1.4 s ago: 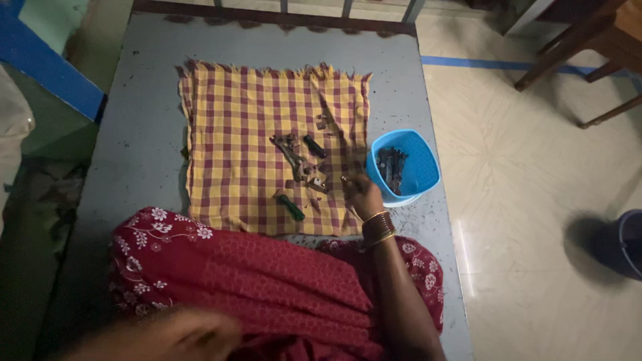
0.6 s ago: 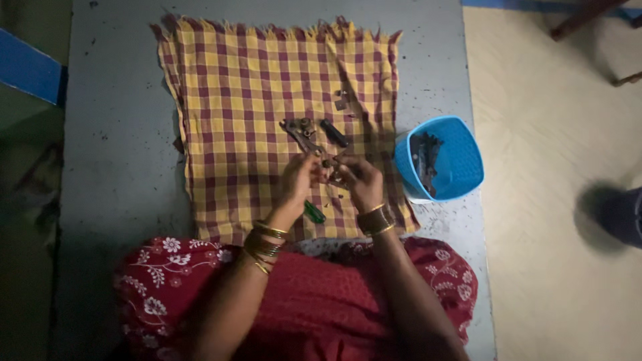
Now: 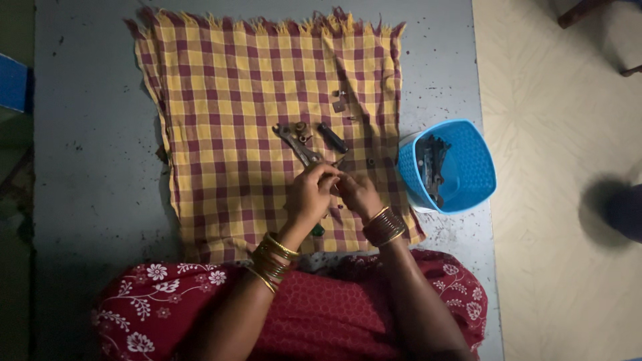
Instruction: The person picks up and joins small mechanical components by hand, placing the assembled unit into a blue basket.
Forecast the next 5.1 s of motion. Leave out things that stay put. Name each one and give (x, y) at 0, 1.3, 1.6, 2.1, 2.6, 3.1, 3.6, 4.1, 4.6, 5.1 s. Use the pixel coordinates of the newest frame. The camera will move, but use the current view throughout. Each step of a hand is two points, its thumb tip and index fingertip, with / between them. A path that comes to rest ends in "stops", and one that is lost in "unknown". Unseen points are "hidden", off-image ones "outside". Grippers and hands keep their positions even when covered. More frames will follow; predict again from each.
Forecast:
left hand: (335, 176)/(337, 170) (331, 178)/(331, 174) (333, 181)/(332, 182) (329, 173)/(331, 189) (333, 181)/(331, 179) (319, 168)/(328, 175) (318, 169)/(327, 183) (324, 170)/(336, 177) (328, 172)/(329, 174) (319, 164)/(323, 181)
right hand: (343, 175)/(338, 186) (346, 175)/(343, 170) (341, 185)/(338, 182) (335, 186)/(335, 179) (337, 181)/(335, 175) (342, 176)/(342, 173) (339, 176)/(337, 169) (333, 179)/(332, 173) (343, 174)/(341, 170) (329, 184)/(328, 175)

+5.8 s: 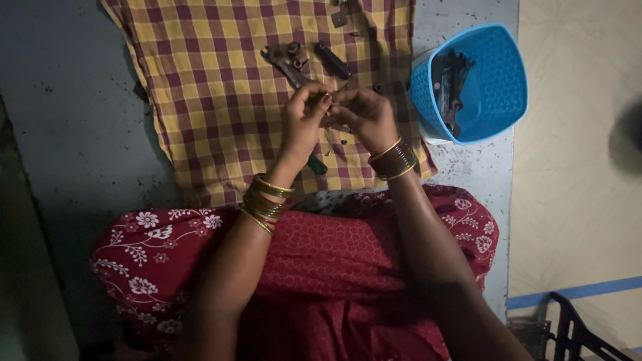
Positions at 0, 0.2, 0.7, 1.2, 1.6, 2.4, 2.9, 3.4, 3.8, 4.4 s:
thin dark metal bolt: (332, 101) (334, 100) (337, 97) (341, 94) (340, 96) (337, 101) (339, 97) (341, 94) (344, 91) (345, 96)
left hand: (331, 96)/(331, 92) (336, 96)/(337, 95) (337, 102)/(342, 99) (336, 98)/(340, 94) (329, 102)/(340, 96) (329, 97)/(336, 91) (332, 105)/(340, 96) (328, 103)/(338, 94) (336, 94)/(345, 102) (342, 102)/(347, 96)
right hand: (333, 109)/(333, 99) (333, 112)/(335, 86) (342, 98)/(345, 93) (347, 95)/(348, 89) (351, 92)/(347, 95) (344, 101)/(344, 83) (348, 90)/(344, 113) (346, 98)/(346, 85) (352, 100)/(351, 89) (349, 96)/(351, 110)

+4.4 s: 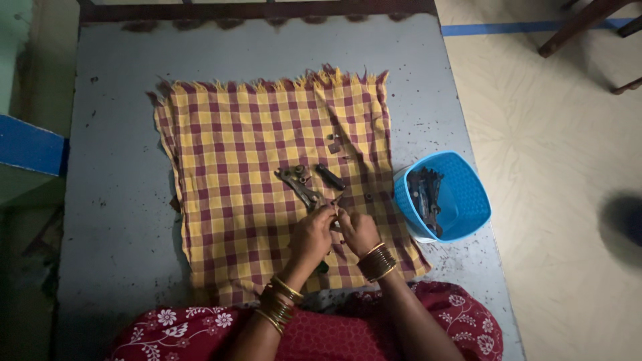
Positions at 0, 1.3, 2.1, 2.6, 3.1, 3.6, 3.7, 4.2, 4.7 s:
thin dark metal bolt: (336, 211) (337, 207) (338, 210) (440, 193) hidden hidden hidden hidden hidden
left hand: (333, 216)/(336, 211) (335, 209)/(333, 198) (324, 209)/(332, 207) (341, 223)/(348, 222) (331, 217)/(339, 221) (318, 210)/(324, 215) (318, 210)/(325, 215) (328, 215)/(330, 213) (331, 216)/(334, 209)
right hand: (340, 210)/(343, 220) (340, 208)/(338, 205) (341, 214)/(343, 206) (447, 200)/(450, 202) (446, 191)/(446, 193) (346, 225)/(344, 219) (351, 227)/(347, 216) (347, 215)/(346, 209) (345, 220)/(342, 214)

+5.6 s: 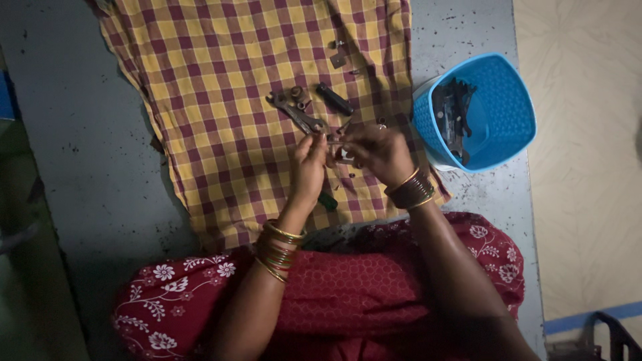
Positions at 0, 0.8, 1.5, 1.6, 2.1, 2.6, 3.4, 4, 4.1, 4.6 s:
left hand: (322, 135)/(335, 141) (329, 137)/(342, 137) (318, 131)/(331, 136) (320, 133)/(332, 138) (335, 142)/(338, 142) (327, 140)/(332, 136) (333, 137)/(342, 139) (336, 141)/(338, 142) (337, 140)/(340, 141) (331, 134)/(342, 148)
right hand: (349, 146)/(345, 139) (339, 153)/(339, 143) (363, 131)/(360, 124) (352, 141)/(349, 130) (345, 147)/(345, 139) (352, 143)/(350, 141) (344, 152)/(344, 144) (352, 142)/(350, 134) (350, 146)/(347, 138) (347, 150)/(343, 141)

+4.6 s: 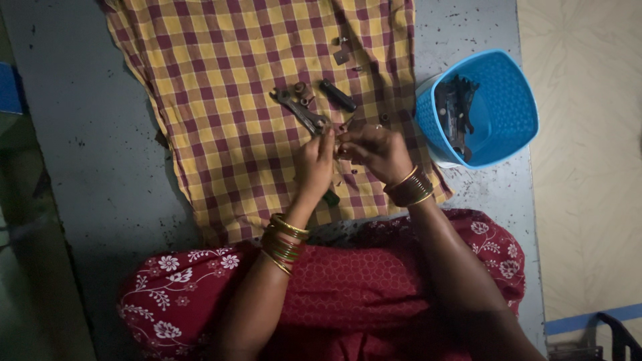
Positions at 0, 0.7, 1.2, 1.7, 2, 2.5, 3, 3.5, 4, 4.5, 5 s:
left hand: (332, 130)/(343, 144) (332, 130)/(338, 134) (341, 137)/(346, 140) (344, 141)/(353, 146) (348, 142)/(351, 145) (349, 144)/(355, 135) (338, 137)/(344, 145) (332, 135)/(339, 142) (339, 140)/(340, 140) (334, 137)/(345, 139) (328, 133)/(340, 139)
right hand: (348, 146)/(344, 137) (358, 137)/(353, 133) (360, 133)/(360, 125) (351, 141)/(348, 135) (364, 126)/(360, 120) (351, 136)/(345, 126) (351, 139)/(344, 131) (349, 143)/(349, 132) (350, 145)/(345, 155) (338, 148)/(340, 144) (341, 147)/(342, 138)

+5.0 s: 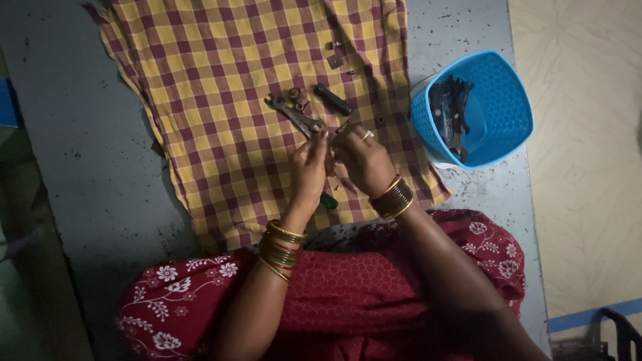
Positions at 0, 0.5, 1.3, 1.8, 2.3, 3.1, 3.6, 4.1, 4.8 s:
left hand: (324, 136)/(336, 142) (335, 140)/(340, 138) (342, 146)/(345, 141) (347, 146)/(350, 148) (343, 143)/(353, 148) (338, 154)/(341, 151) (340, 146)/(347, 156) (342, 153)/(351, 160) (332, 155)/(335, 135)
right hand: (338, 149)/(339, 140) (347, 142)/(344, 136) (348, 137)/(345, 141) (360, 138)/(355, 138) (357, 131)/(348, 133) (354, 136)/(347, 143) (342, 140)/(346, 140) (348, 138)/(350, 129) (345, 142)/(345, 133)

